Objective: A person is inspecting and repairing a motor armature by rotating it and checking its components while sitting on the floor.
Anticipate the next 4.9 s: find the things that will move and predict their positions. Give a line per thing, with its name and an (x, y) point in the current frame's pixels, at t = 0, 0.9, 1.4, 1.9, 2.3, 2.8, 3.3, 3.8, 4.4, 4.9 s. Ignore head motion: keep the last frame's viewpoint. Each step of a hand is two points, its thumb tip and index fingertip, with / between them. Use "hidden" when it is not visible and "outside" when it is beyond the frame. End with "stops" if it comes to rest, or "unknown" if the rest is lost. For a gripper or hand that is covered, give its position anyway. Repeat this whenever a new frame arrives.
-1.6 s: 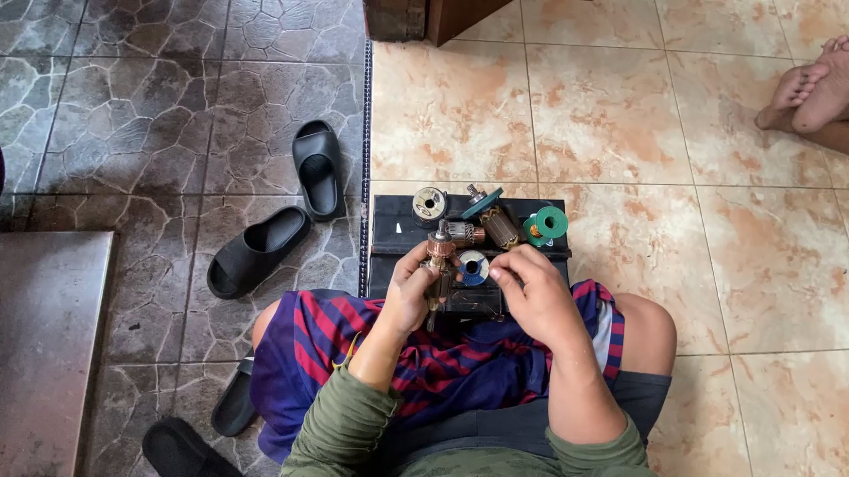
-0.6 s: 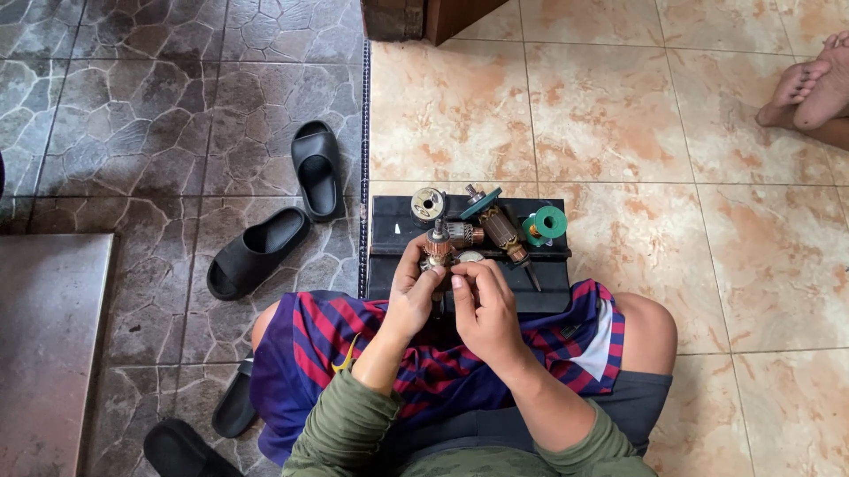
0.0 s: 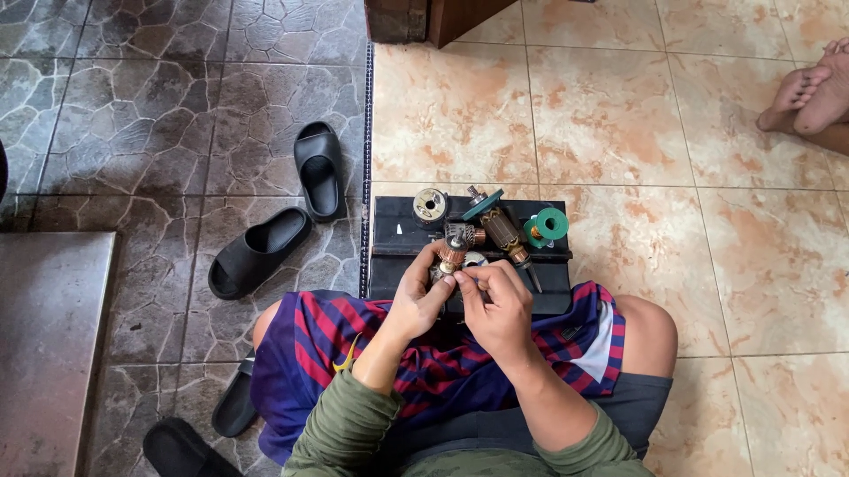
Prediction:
left hand: (450, 279)/(458, 246) (434, 268)/(442, 246) (429, 257)/(437, 237) (428, 251)/(436, 233) (443, 264)/(445, 236) (452, 271)/(460, 237) (446, 273)/(457, 246) (438, 266)/(448, 246) (431, 259)/(439, 240) (427, 256)/(436, 239)
right hand: (457, 271)/(463, 272) (449, 277)/(447, 275) (448, 289)/(443, 288) (448, 291)/(446, 288) (461, 286)/(456, 285) (469, 268)/(470, 267) (461, 265)/(464, 267) (456, 276)/(451, 276) (450, 295)/(443, 291) (448, 296)/(441, 295)

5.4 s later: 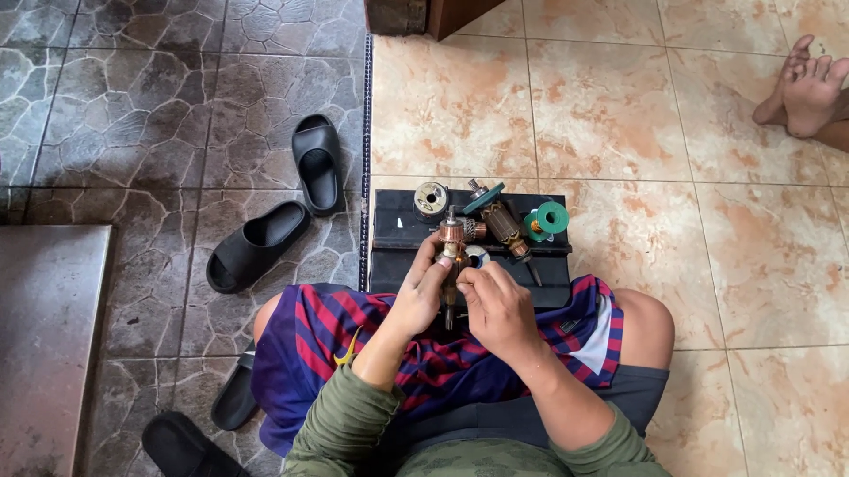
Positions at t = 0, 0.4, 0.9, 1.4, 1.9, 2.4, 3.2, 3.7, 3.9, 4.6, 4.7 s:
copper-wound motor armature: (451, 261) (453, 262) (442, 263) (432, 261) stops
left hand: (443, 260)/(452, 232) (445, 265)/(455, 234) (444, 265)/(453, 242) (433, 256)/(440, 236) (431, 252)/(438, 233) (428, 252)/(434, 232) (427, 257)/(434, 234) (433, 259)/(437, 235) (433, 259)/(438, 235) (429, 253)/(435, 232) (428, 251)/(434, 232)
right hand: (461, 284)/(461, 281) (463, 266)/(462, 264) (460, 265)/(463, 269) (448, 280)/(445, 281) (448, 292)/(444, 295) (453, 296)/(450, 295) (455, 282)/(457, 278) (447, 279)/(441, 273) (448, 278)/(442, 267) (452, 282)/(443, 277) (452, 283)/(442, 277)

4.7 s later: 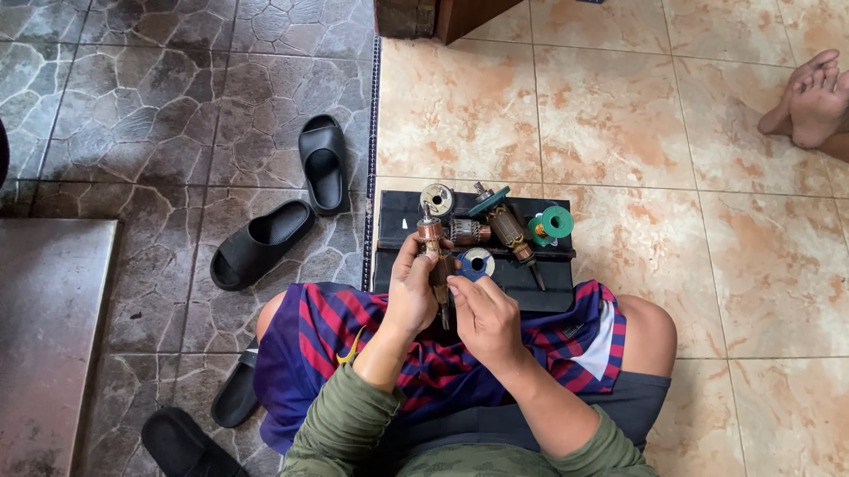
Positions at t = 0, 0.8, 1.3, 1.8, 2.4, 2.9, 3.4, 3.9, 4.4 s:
copper-wound motor armature: (435, 262) (436, 263) (436, 262) (447, 261) (451, 262) (453, 261) (438, 261) stops
left hand: (434, 254)/(441, 234) (430, 250)/(438, 235) (432, 248)/(439, 232) (444, 253)/(450, 233) (450, 256)/(461, 232) (454, 264)/(461, 235) (438, 259)/(448, 238) (432, 256)/(440, 234) (431, 252)/(437, 231)
right hand: (457, 286)/(448, 280) (456, 291)/(450, 285) (454, 290)/(449, 286) (459, 284)/(457, 282) (461, 267)/(465, 265) (465, 260)/(468, 261) (454, 277)/(453, 274) (448, 294)/(445, 291) (449, 293)/(444, 293)

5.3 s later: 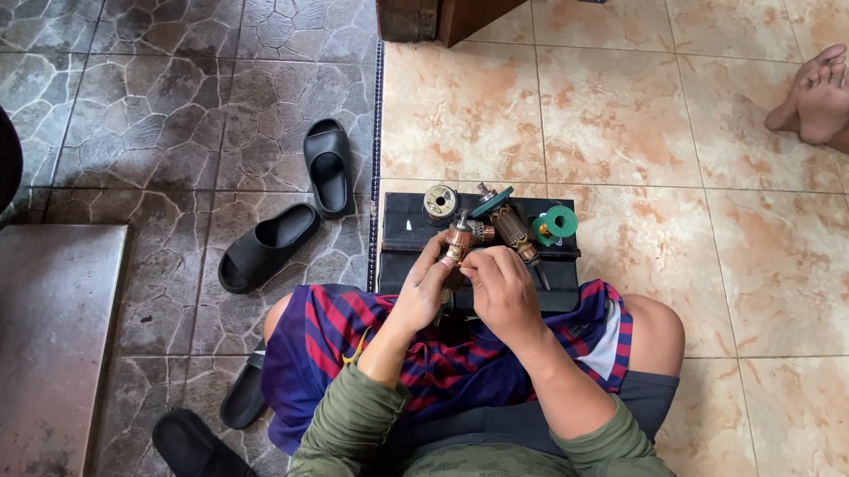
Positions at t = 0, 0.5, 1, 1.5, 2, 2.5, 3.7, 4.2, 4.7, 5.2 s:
left hand: (445, 258)/(458, 232) (452, 266)/(462, 236) (447, 264)/(456, 244) (436, 251)/(443, 232) (434, 245)/(439, 228) (455, 261)/(458, 235) (445, 259)/(452, 239) (435, 250)/(438, 229) (435, 251)/(439, 232) (441, 260)/(445, 237)
right hand: (462, 264)/(464, 265) (461, 261)/(465, 260) (460, 273)/(458, 271) (457, 287)/(454, 285) (455, 289)/(452, 288) (470, 277)/(467, 276) (464, 266)/(465, 265) (453, 283)/(450, 278) (455, 286)/(448, 286) (453, 287)/(453, 291)

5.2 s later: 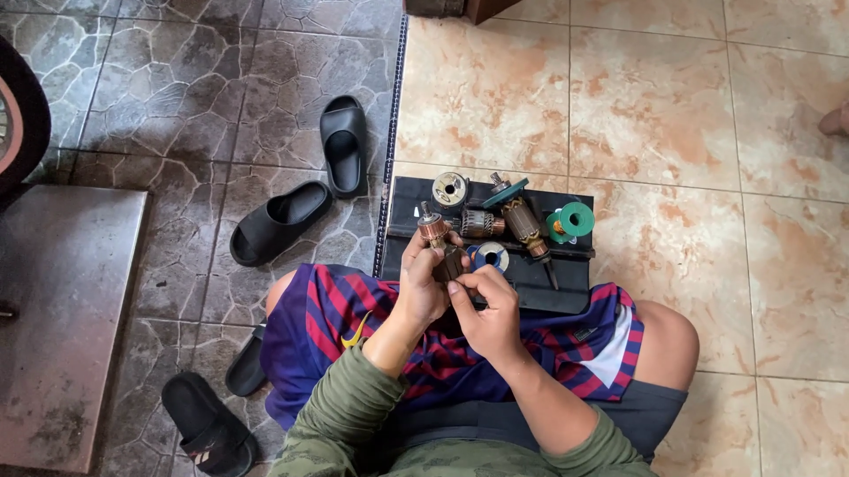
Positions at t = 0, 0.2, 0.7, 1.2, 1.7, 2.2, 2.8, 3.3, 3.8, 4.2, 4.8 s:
copper-wound motor armature: (444, 254) (449, 256) (453, 247) (459, 241) (463, 237) (450, 238) (454, 240) (461, 241) (470, 246) (474, 249) (463, 247)
left hand: (443, 252)/(450, 229) (445, 251)/(463, 241) (453, 239)/(464, 231) (461, 232)/(468, 221) (466, 228)/(477, 215) (452, 236)/(461, 223) (455, 231)/(462, 217) (470, 237)/(472, 220) (465, 246)/(484, 233) (471, 260)/(483, 245) (463, 249)/(475, 246)
right hand: (453, 282)/(453, 286) (454, 283)/(457, 291) (464, 276)/(465, 284) (472, 265)/(469, 270) (480, 257)/(476, 262) (473, 260)/(467, 272) (468, 269)/(463, 278) (476, 263)/(466, 264) (482, 258)/(481, 255) stops

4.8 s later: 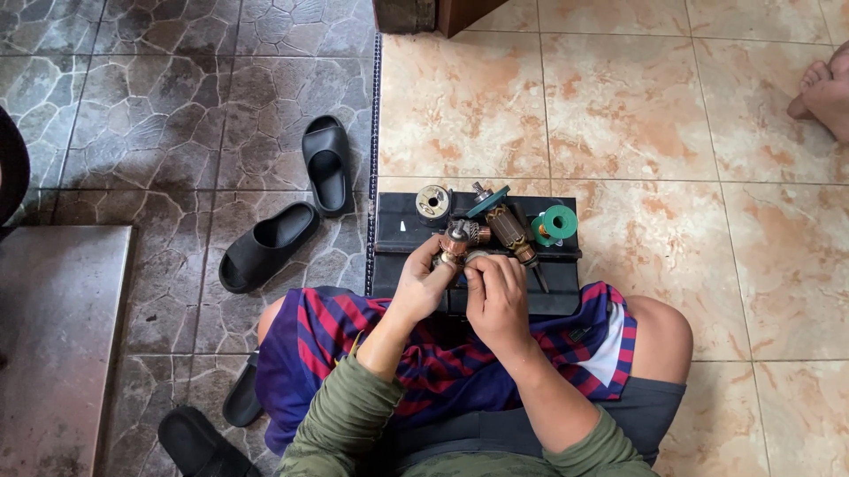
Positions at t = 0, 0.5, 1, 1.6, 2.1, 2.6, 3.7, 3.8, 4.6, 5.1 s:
copper-wound motor armature: (450, 260) (437, 259) (429, 252) (424, 250) (415, 248) (410, 246) (407, 245) stops
left hand: (451, 261)/(461, 257) (441, 257)/(453, 246) (433, 251)/(443, 240) (429, 252)/(440, 238) (418, 245)/(430, 231) (412, 242)/(421, 228) (409, 241)/(417, 228) (409, 240)/(417, 228) (399, 236)/(407, 222) (403, 237)/(410, 224)
right hand: (469, 267)/(471, 272) (472, 273)/(469, 251) (487, 251)/(483, 249) (459, 262)/(452, 260) (515, 255)/(511, 252) (459, 281)/(457, 263) (452, 289)/(448, 289) (464, 260)/(463, 261) (499, 314)/(503, 290) (462, 307)/(462, 310)

